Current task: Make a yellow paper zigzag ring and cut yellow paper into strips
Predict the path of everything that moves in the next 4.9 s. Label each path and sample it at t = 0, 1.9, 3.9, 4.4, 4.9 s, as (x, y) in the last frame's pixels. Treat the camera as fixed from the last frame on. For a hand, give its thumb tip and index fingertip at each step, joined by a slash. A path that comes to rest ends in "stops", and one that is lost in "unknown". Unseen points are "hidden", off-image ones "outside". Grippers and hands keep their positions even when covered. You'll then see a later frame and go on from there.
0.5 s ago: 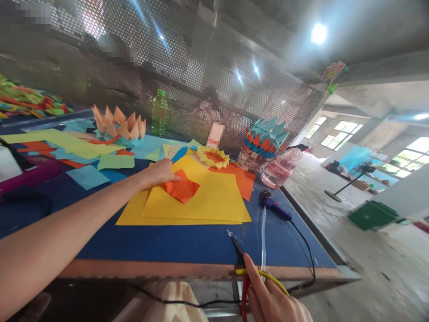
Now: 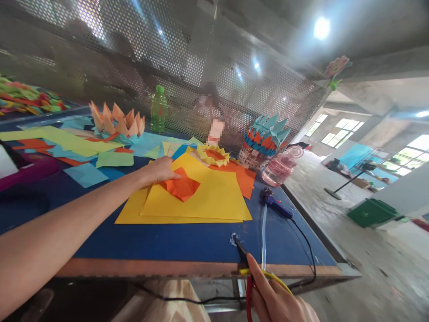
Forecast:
red and yellow handled scissors: (251, 272) (252, 200) stops
right hand: (262, 291)/(247, 256) (244, 235)/(242, 236) (249, 221)/(248, 227) unknown

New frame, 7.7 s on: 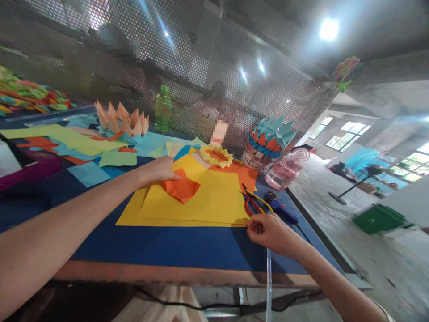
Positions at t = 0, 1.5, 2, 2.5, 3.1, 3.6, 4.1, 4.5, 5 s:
red and yellow handled scissors: (255, 202) (255, 202) (255, 202) (255, 202) (258, 206) (257, 191) (245, 183) stops
small orange paper square: (182, 186) (182, 186) (182, 186) (181, 186) (181, 187) (180, 175) (185, 175) (183, 173) (187, 178)
yellow paper sheet: (200, 194) (200, 194) (200, 194) (200, 194) (198, 194) (198, 180) (202, 185) (212, 188) (226, 197)
left hand: (179, 178)/(176, 174) (180, 178)/(179, 171) (180, 179)/(176, 174) (178, 179)/(177, 176) (179, 179)/(178, 172) (177, 166)/(178, 161) (187, 166)/(187, 159) (184, 163)/(183, 160) (191, 170)/(190, 171)

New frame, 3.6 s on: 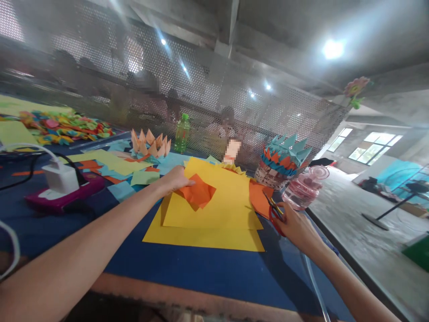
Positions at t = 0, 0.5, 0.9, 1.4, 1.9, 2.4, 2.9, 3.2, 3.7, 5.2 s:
red and yellow handled scissors: (275, 211) (282, 227) stops
small orange paper square: (198, 192) (204, 193) (203, 191) (206, 196) (209, 202) (209, 212) (208, 215) (204, 217) (204, 217) (208, 212)
yellow paper sheet: (216, 199) (220, 204) (230, 207) (243, 217) (241, 214) (241, 231) (241, 236) (242, 239) (242, 238) (247, 215)
left hand: (196, 184)/(197, 180) (206, 185)/(206, 178) (204, 183)/(202, 179) (210, 189)/(208, 190) (216, 191)/(213, 191) (209, 207)/(213, 201) (208, 209)/(215, 203) (205, 215)/(219, 200) (204, 215)/(219, 201) (213, 200)/(213, 199)
right hand: (276, 216)/(275, 207) (245, 178)/(245, 167) (246, 175)/(248, 180) (258, 192)/(260, 200) (219, 208)/(225, 209) (223, 213)/(225, 214) (224, 215)/(223, 215) (222, 218)/(220, 218) (221, 216)/(221, 218) (209, 227)/(214, 237)

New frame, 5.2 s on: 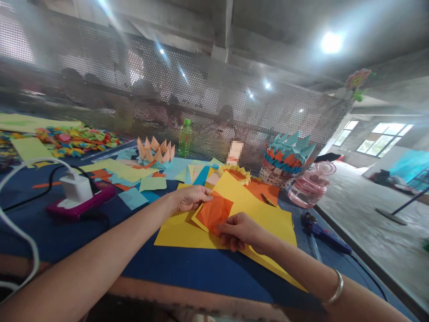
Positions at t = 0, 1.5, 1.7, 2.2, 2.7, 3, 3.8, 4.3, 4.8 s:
small orange paper square: (214, 213) (213, 205) (215, 194) (224, 198) (224, 210) (220, 213) stops
yellow paper sheet: (253, 215) (250, 207) (250, 194) (248, 196) (249, 201) (244, 207) (243, 205) stops
left hand: (219, 201)/(219, 201) (221, 194)/(224, 191) (220, 183)/(222, 178) (227, 188)/(228, 182) (231, 199)/(234, 193) (225, 196)/(228, 186) (231, 201)/(228, 186) stops
right hand: (217, 228)/(222, 238) (221, 221)/(224, 242) (228, 229)/(224, 253) (232, 210)/(234, 214) (234, 215)/(235, 220) (230, 221)/(231, 218) (227, 222)/(227, 225) (221, 225)/(224, 231) (221, 226)/(224, 232)

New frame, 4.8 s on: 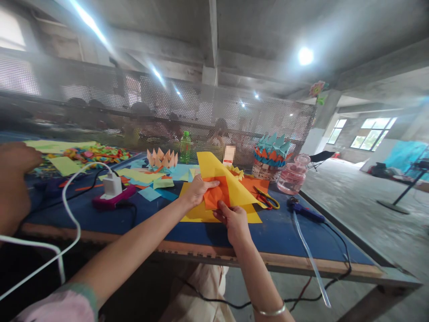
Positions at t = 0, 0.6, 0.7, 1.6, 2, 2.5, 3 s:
small orange paper square: (216, 193) (216, 194) (216, 194) (212, 203) (211, 209) (201, 227) (195, 235)
yellow paper sheet: (231, 184) (231, 185) (231, 184) (237, 198) (232, 201) (226, 213) (227, 219)
right hand: (217, 199)/(220, 207) (217, 199)/(220, 207) (217, 199)/(220, 207) (217, 202)/(220, 207) (215, 205)/(218, 207) (241, 250)/(239, 229) (234, 248)/(217, 229)

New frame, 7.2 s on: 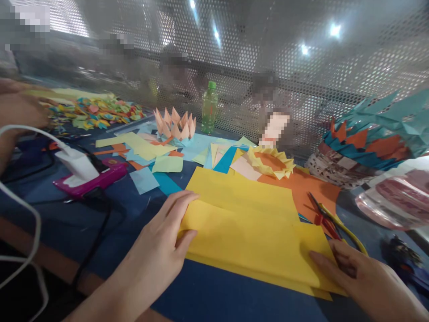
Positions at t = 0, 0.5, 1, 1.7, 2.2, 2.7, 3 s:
left hand: (188, 225)/(198, 197) (191, 224)/(198, 203) (190, 223)/(199, 209) (189, 222)/(198, 206) (189, 222)/(199, 206) (182, 229)/(201, 213) (181, 252)/(210, 241)

